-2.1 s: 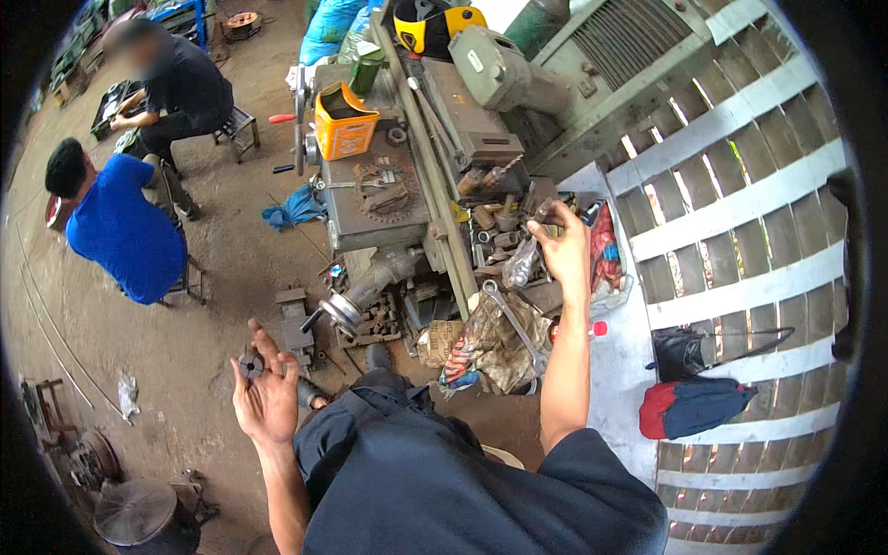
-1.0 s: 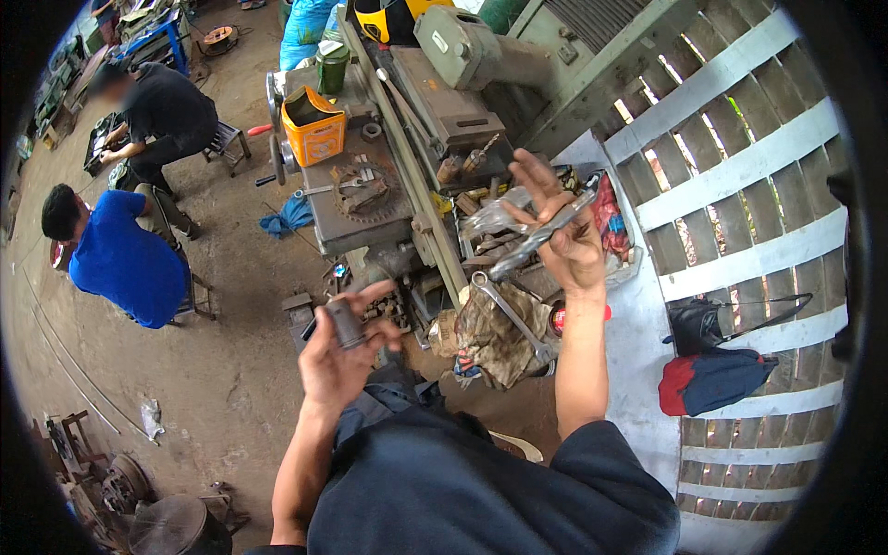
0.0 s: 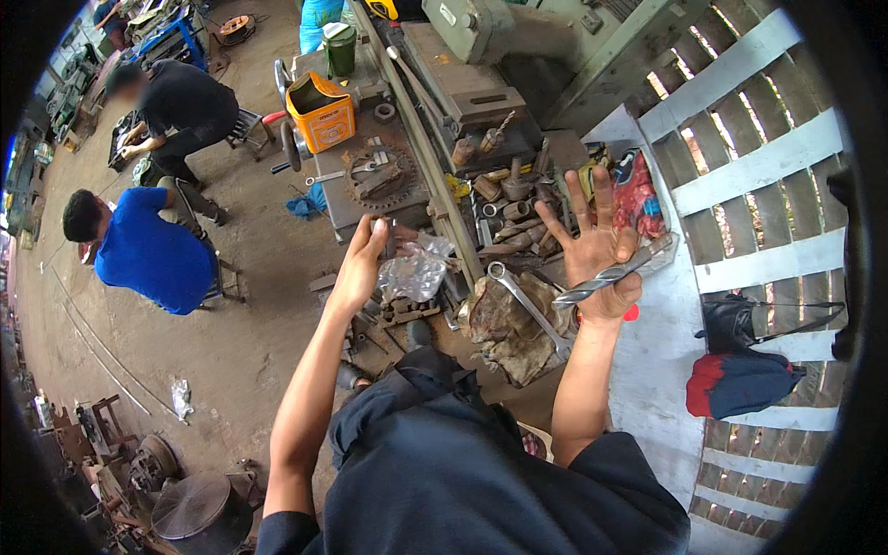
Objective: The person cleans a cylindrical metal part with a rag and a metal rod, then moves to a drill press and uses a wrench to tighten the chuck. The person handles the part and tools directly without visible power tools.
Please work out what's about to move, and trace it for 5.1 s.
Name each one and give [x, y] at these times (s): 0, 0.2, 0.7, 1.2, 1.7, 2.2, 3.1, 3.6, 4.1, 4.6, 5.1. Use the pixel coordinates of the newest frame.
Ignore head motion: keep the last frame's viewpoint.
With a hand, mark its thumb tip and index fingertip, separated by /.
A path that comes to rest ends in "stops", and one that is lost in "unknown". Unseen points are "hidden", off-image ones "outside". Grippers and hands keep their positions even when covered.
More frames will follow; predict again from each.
cylindrical metal collet: [386, 237] [382, 224] [372, 241] [346, 288] [324, 325] [341, 342] [410, 353] [334, 419] [353, 521] outside outside
large twist drill bit: [610, 275] [600, 282] [552, 268] [390, 322] [376, 360] [395, 376] hidden hidden hidden hidden outside
clear plastic wrapper: [413, 269] [406, 247] [376, 267] [313, 263] [281, 232] [281, 232] [281, 232] [281, 232] hidden hidden hidden
left hand: [379, 218]/[396, 223] [386, 212]/[395, 218] [359, 222]/[382, 222] [315, 282]/[359, 266] [294, 326]/[336, 299] [310, 347]/[358, 319] [432, 379]/[392, 313] [346, 446]/[344, 397] [338, 550]/[376, 522] outside outside
right hand: [637, 286]/[625, 260] [607, 299]/[604, 271] [546, 281]/[532, 269] [393, 335]/[398, 322] [374, 375]/[377, 357] [376, 385]/[374, 386] [404, 344]/[401, 318] [350, 423]/[350, 394] [334, 519]/[357, 506] outside outside

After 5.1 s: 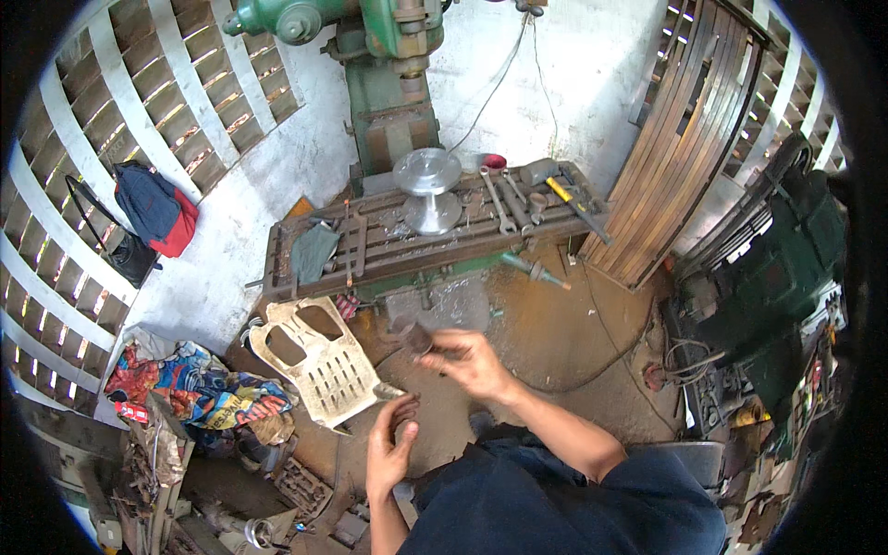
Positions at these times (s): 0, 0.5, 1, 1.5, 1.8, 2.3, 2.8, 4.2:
cylindrical metal collet: [416, 339] [426, 134] [430, 124] hidden hidden hidden hidden hidden
large twist drill bit: [447, 352] [436, 165] [433, 156] [427, 138] hidden hidden hidden hidden
round steel chuck nut: [537, 203] [537, 203] [537, 203] [537, 203] [537, 203] [537, 203] [541, 216] [420, 118]
left hand: [421, 424]/[410, 399] [454, 376]/[451, 358] [381, 295]/[384, 283] [374, 274]/[377, 262] [393, 205]/[393, 196] [414, 134]/[410, 134] [417, 135]/[416, 135] [417, 132]/[415, 111]
right hand: [420, 362]/[422, 354] [432, 152]/[427, 158] [426, 136]/[423, 138] [424, 123]/[420, 123] [417, 125]/[414, 123] [465, 142]/[471, 133] [531, 225]/[553, 216] [413, 123]/[426, 109]

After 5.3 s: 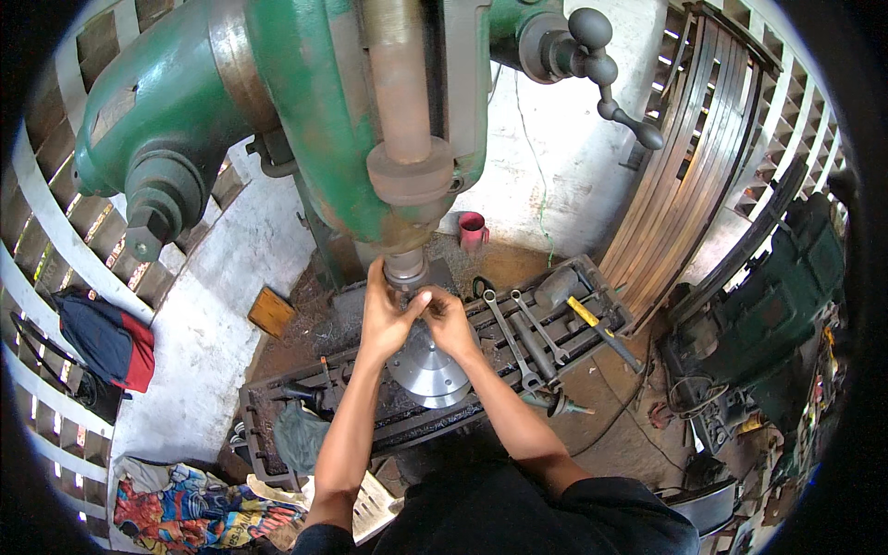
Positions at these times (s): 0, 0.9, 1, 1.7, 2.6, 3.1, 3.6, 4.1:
round steel chuck nut: [407, 276] [403, 275] [403, 277] [402, 277] [398, 276] [393, 280] [402, 299] hidden
left hand: [429, 291]/[398, 260] [434, 295]/[392, 249] [427, 311]/[386, 263] [408, 341]/[366, 285] [423, 305]/[383, 258] [414, 302]/[423, 265] [427, 269]/[413, 241] [416, 279]/[411, 252]
right hand: [415, 306]/[414, 294] [411, 306]/[412, 298] [410, 306]/[412, 298] [411, 307]/[415, 300] [409, 307]/[411, 296] [397, 314]/[403, 296] [385, 301]/[411, 255] [399, 309]/[396, 264]

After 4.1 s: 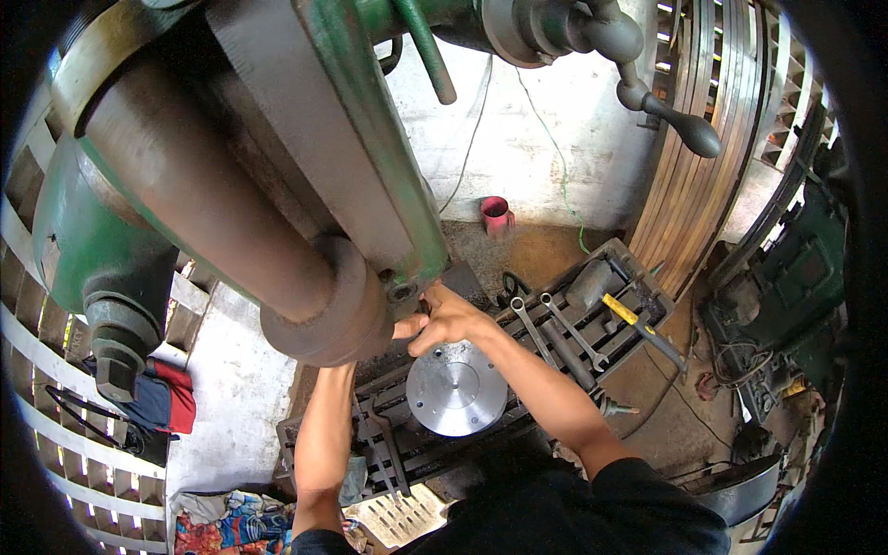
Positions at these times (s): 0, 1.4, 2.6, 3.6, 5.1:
dark hook spanner: [388, 447] [388, 447] [388, 447] [399, 448] [463, 374]
left hand: [422, 323]/[413, 293] [427, 321]/[421, 291] [405, 386]/[395, 358] [407, 458]/[394, 447] [496, 413]/[481, 379]
right hand: [410, 353]/[404, 297] [386, 348]/[394, 281] [570, 372]/[582, 349] [576, 369]/[590, 346] [540, 459]/[521, 430]

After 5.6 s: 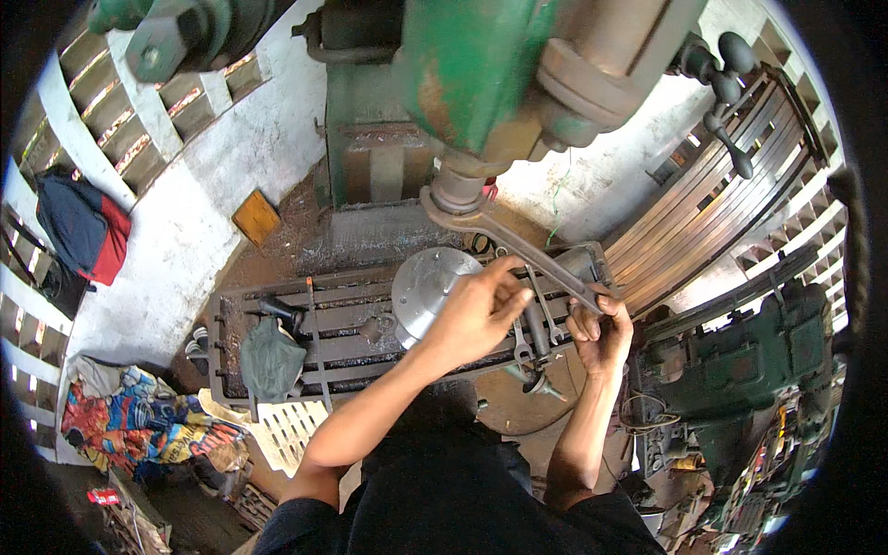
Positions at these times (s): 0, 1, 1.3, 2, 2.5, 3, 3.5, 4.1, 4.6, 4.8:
round steel chuck nut: [455, 200] [414, 203] [403, 204] [413, 211] [419, 219] [436, 212] [446, 197] [444, 202] [447, 209] [448, 208]
dark hook spanner: [522, 250] [556, 241] [562, 236] [551, 228] [548, 198] [545, 258] [524, 277] [544, 265] [556, 195] [553, 249]
thick round metal bar: [536, 327] [536, 327] [530, 309] [592, 326] [614, 301] [589, 295] [622, 348] [568, 340] [587, 274] [573, 319]
left hand: [528, 294]/[525, 268] [507, 251]/[517, 230] [500, 239]/[514, 221] [510, 234]/[517, 217] [507, 216]/[514, 196] [514, 262]/[520, 239] [517, 277]/[512, 264] [527, 255]/[528, 237] [526, 221]/[537, 190] [526, 256]/[537, 230]
right hand: [610, 296]/[582, 292] [520, 335]/[543, 322] [514, 337]/[532, 326] [540, 345]/[542, 345] [552, 259]/[549, 266] [551, 300]/[552, 298] [576, 346]/[577, 348] [523, 344]/[530, 343] [548, 277]/[552, 288] [533, 327]/[538, 329]

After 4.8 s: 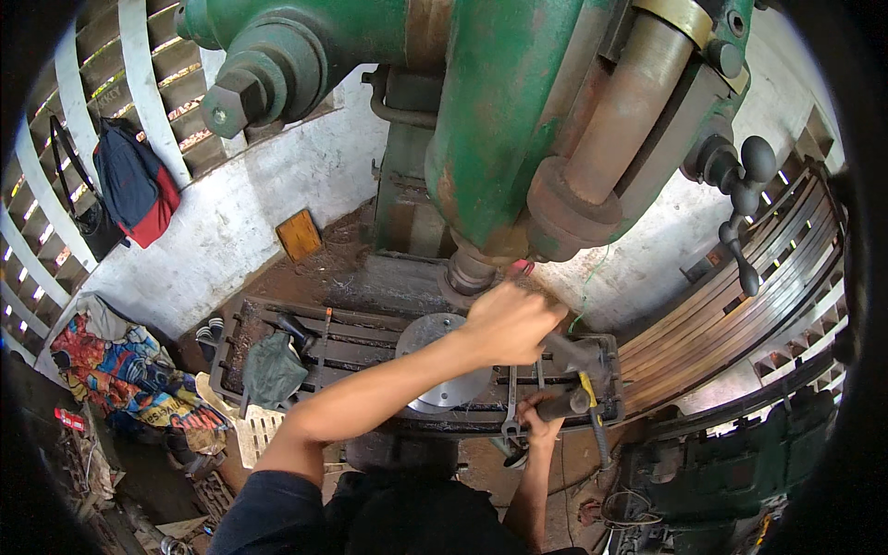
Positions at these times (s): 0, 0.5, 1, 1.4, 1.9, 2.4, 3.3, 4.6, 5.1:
dark hook spanner: [549, 339] [479, 375] [537, 363] [425, 369] [407, 362] [477, 381] [553, 323] [458, 375] [505, 367]
thick round metal bar: [561, 407] [519, 473] [490, 471] [477, 473] [453, 474] [434, 473] [546, 421] [441, 489] [448, 484]
left hand: [528, 339]/[545, 316] [493, 369]/[483, 354] [509, 361]/[518, 341] [422, 362]/[438, 354] [412, 353]/[431, 354] [502, 368]/[491, 355] [534, 316]/[540, 299] [464, 363]/[473, 356] [499, 354]/[509, 347]
right hand: [525, 406]/[529, 409] [476, 465]/[488, 466] [451, 469]/[466, 465] [453, 478]/[467, 466] [439, 481]/[450, 463] [420, 482]/[430, 466] [519, 382]/[529, 394] [425, 493]/[433, 476] [432, 475]/[438, 463]

